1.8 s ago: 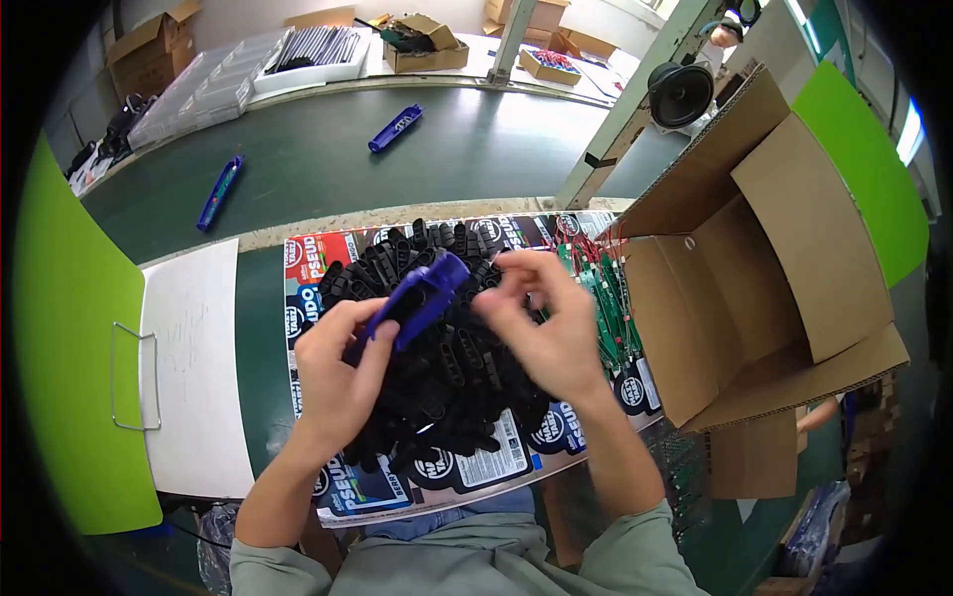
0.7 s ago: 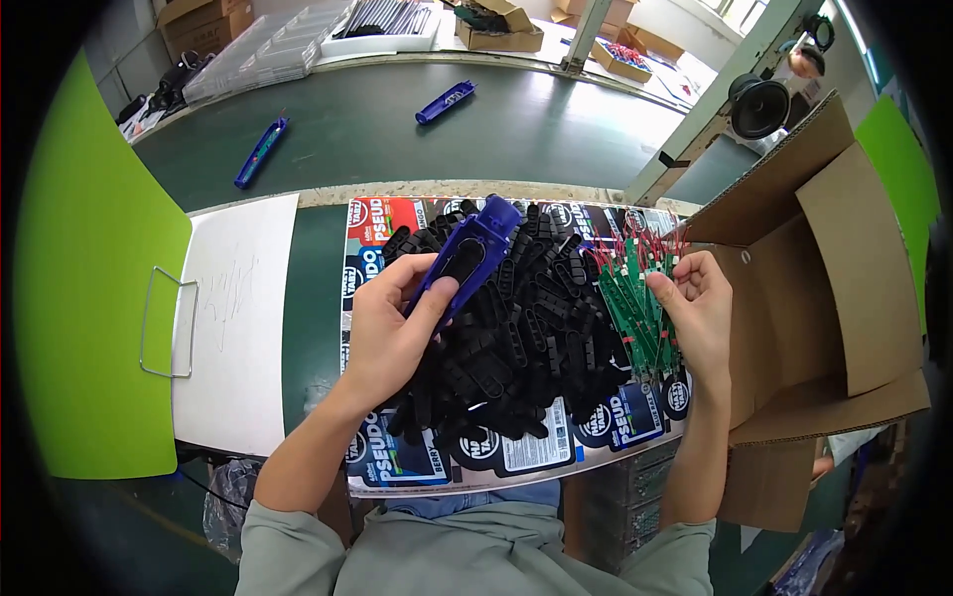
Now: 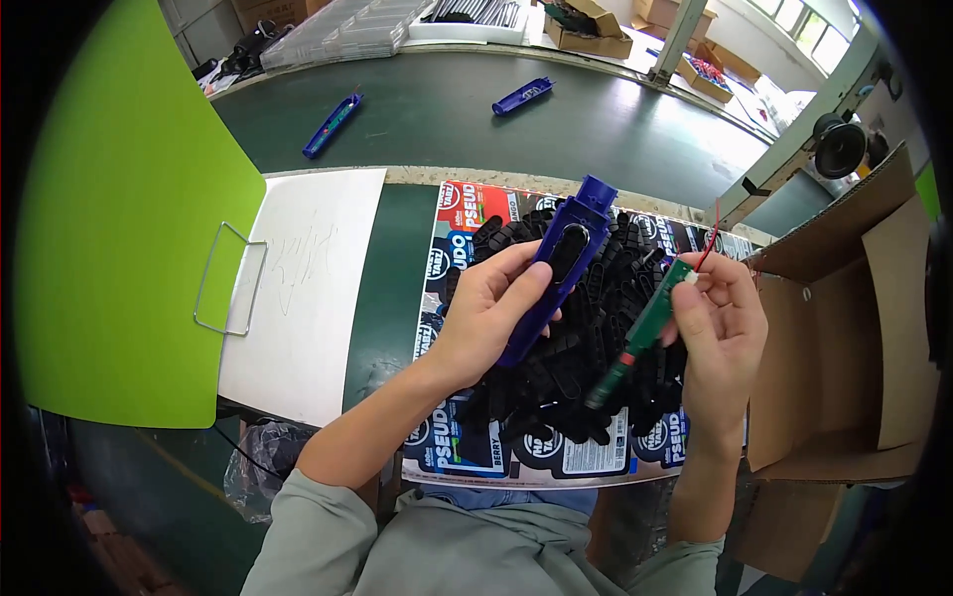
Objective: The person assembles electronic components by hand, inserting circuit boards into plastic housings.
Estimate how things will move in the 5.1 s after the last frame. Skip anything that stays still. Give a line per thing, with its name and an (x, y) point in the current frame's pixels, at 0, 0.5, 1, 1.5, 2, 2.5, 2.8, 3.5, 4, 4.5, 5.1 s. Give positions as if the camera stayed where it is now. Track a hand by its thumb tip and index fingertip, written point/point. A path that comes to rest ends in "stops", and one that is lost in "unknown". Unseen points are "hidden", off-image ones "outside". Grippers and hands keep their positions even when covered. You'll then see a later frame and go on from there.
blue plastic housing: (560, 265) (567, 266) (574, 266) (601, 263) (476, 152) (404, 104) (398, 108) (364, 114) stops
green circuit board: (643, 331) (561, 293) (563, 286) (598, 266) (478, 146) (404, 102) (397, 108) (368, 109) stops
blue plastic housing: (521, 97) (521, 97) (521, 97) (521, 97) (521, 97) (521, 97) (521, 97) (549, 45) (655, 254) (683, 304) (654, 271)
black plastic insert: hidden hidden hidden hidden hidden (580, 304) (605, 295) (610, 302) (642, 270) (658, 298) (583, 257)
right hand: (676, 292)/(685, 257) (593, 286)/(611, 248) (593, 281)/(605, 248) (582, 272)/(634, 225) (620, 276)/(626, 263) (579, 322)/(590, 300) (604, 311)/(610, 288) (621, 307)/(629, 288) (662, 278)/(679, 266) (668, 303)/(722, 284) (717, 315)/(722, 308)

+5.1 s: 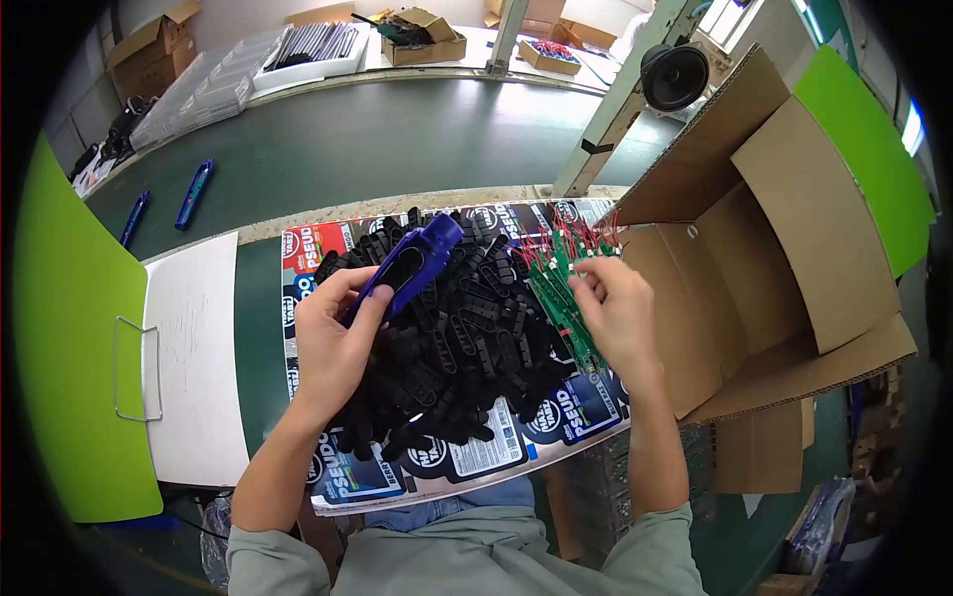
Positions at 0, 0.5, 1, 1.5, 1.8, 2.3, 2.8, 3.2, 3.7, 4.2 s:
blue plastic housing: (405, 270) (395, 273) (382, 273) (378, 272) (388, 271) (390, 273) (399, 275) (412, 270) (406, 267) (351, 146)
black plastic insert: (404, 268) (401, 269) (406, 264) (409, 253) (416, 254) (416, 256) (421, 259) hidden hidden hidden
green circuit board: hidden (540, 286) (525, 314) (430, 327) (418, 303) (406, 301) (407, 297) (420, 276) (412, 274) (342, 154)
left hand: (386, 291)/(389, 272) (386, 290)/(387, 273) (394, 289)/(399, 275) (377, 282)/(401, 257) (382, 288)/(403, 257) (383, 288)/(403, 257) (388, 292)/(410, 260) (404, 308)/(415, 268) (396, 305)/(403, 267) (329, 171)/(334, 156)
right hand: (574, 282)/(579, 274) (548, 288)/(554, 281) (542, 283)/(555, 242) (445, 294)/(459, 255) (445, 280)/(451, 235) (431, 280)/(439, 250) (433, 279)/(437, 248) (438, 268)/(475, 211) (422, 266)/(449, 223) (443, 314)/(456, 291)

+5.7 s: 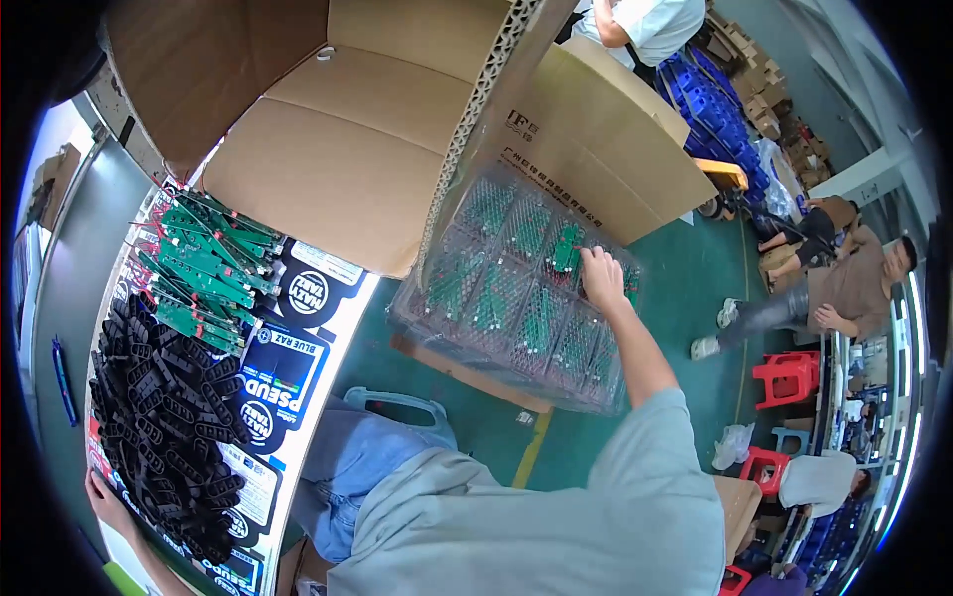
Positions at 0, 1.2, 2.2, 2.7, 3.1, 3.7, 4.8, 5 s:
bunch of green circuit boards: (566, 249) (561, 253) (591, 281) (594, 280) (592, 286) (595, 288) (600, 283) (589, 283)
right hand: (584, 267)/(582, 252) (563, 261)/(561, 257) (595, 284)/(592, 279) (600, 280)/(592, 262) (598, 282)/(591, 275) (598, 291)/(592, 283) (600, 292)/(601, 274) (586, 295)/(593, 274)

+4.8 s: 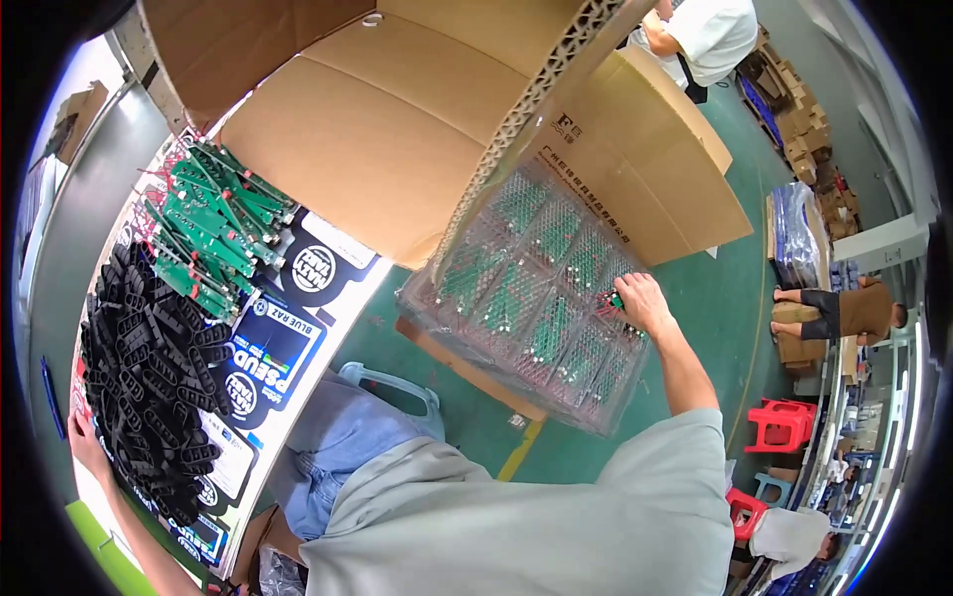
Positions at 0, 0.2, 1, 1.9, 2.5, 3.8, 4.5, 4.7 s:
bunch of green circuit boards: (616, 299) (606, 298) (150, 236) (192, 240) stops
bunch of green circuit boards: hidden hidden hidden (648, 347) (636, 308) (632, 304) (633, 314) (639, 313)
right hand: (615, 309)/(619, 290) (600, 311)/(611, 290) (167, 285)/(180, 228) (244, 426)/(245, 411) (631, 318)/(644, 313) (636, 320)/(631, 297) (632, 331)/(629, 316) (632, 332)/(632, 321)

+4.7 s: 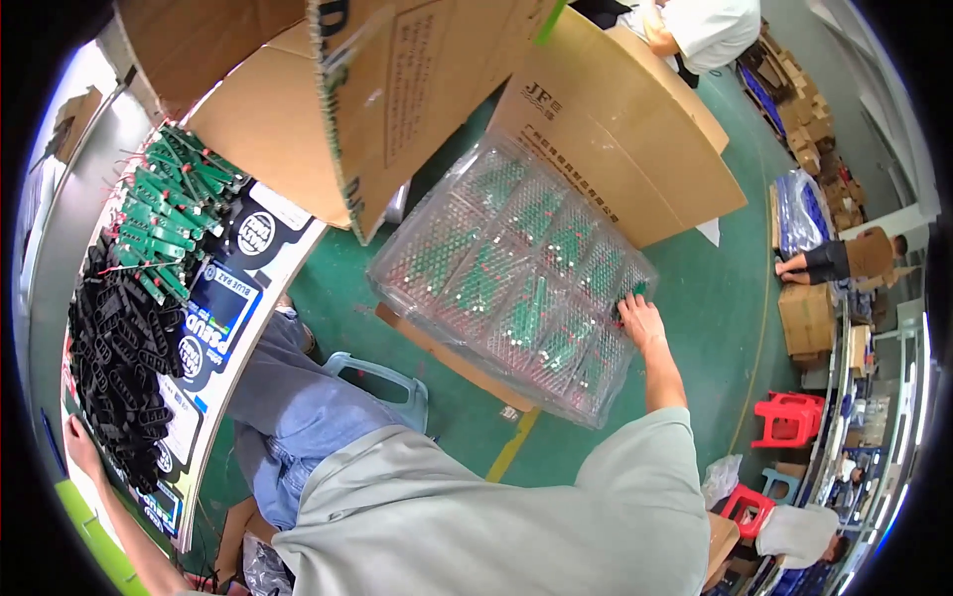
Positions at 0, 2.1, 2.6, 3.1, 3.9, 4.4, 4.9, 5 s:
bunch of green circuit boards: (631, 298) (624, 308) (616, 278) (321, 314) (136, 190) (173, 180) stops
right hand: (625, 318)/(624, 307) (620, 315)/(624, 305) (605, 283)/(615, 271) (275, 352)/(288, 306) (125, 212)/(142, 165) (486, 357)/(494, 342) (498, 358)/(501, 350) (503, 356)/(507, 349)

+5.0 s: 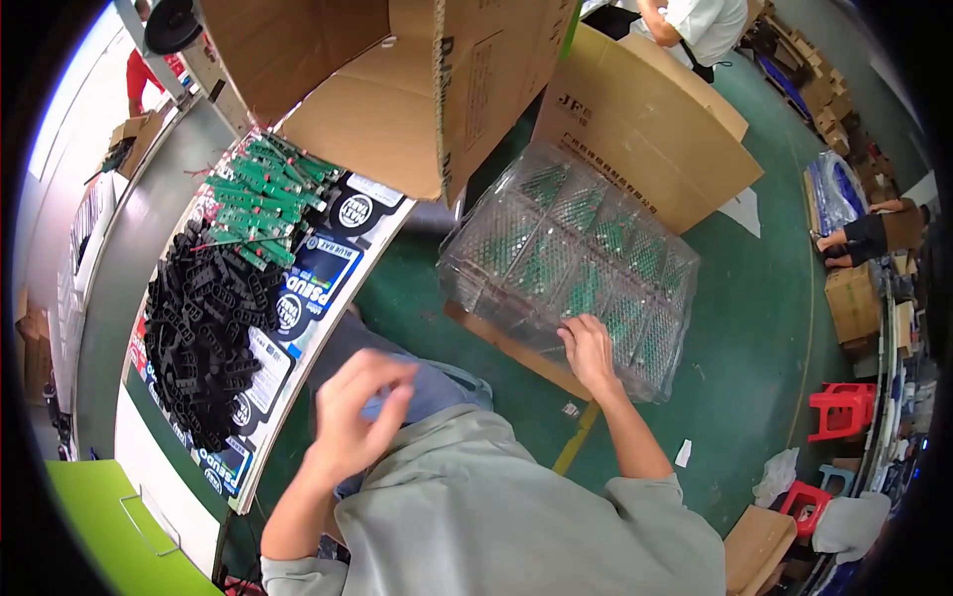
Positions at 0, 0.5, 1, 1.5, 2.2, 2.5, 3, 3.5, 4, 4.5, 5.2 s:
clear plastic tray: (573, 268) (586, 245) (575, 267) (556, 299) (502, 233) (450, 174) (436, 158) (440, 153) (433, 145) (440, 148) (429, 166)
left hand: (402, 384)/(407, 367) (539, 290)/(533, 287) (474, 302)/(479, 291) (390, 299)/(402, 296) (341, 320)/(351, 310) (351, 332)/(343, 325) (389, 307)/(366, 297) (379, 308)/(360, 307) (365, 322)/(343, 322) (356, 340)/(344, 328) (379, 314)/(356, 320)
right hand: (564, 331)/(567, 324) (608, 297)/(609, 293) (547, 350)/(555, 321) (685, 318)/(658, 312) (529, 239)/(539, 231) (419, 195)/(442, 195) (397, 191)/(415, 189) (399, 168)/(414, 171) (392, 172)/(407, 172) (409, 163)/(424, 168) (395, 194)/(389, 206)

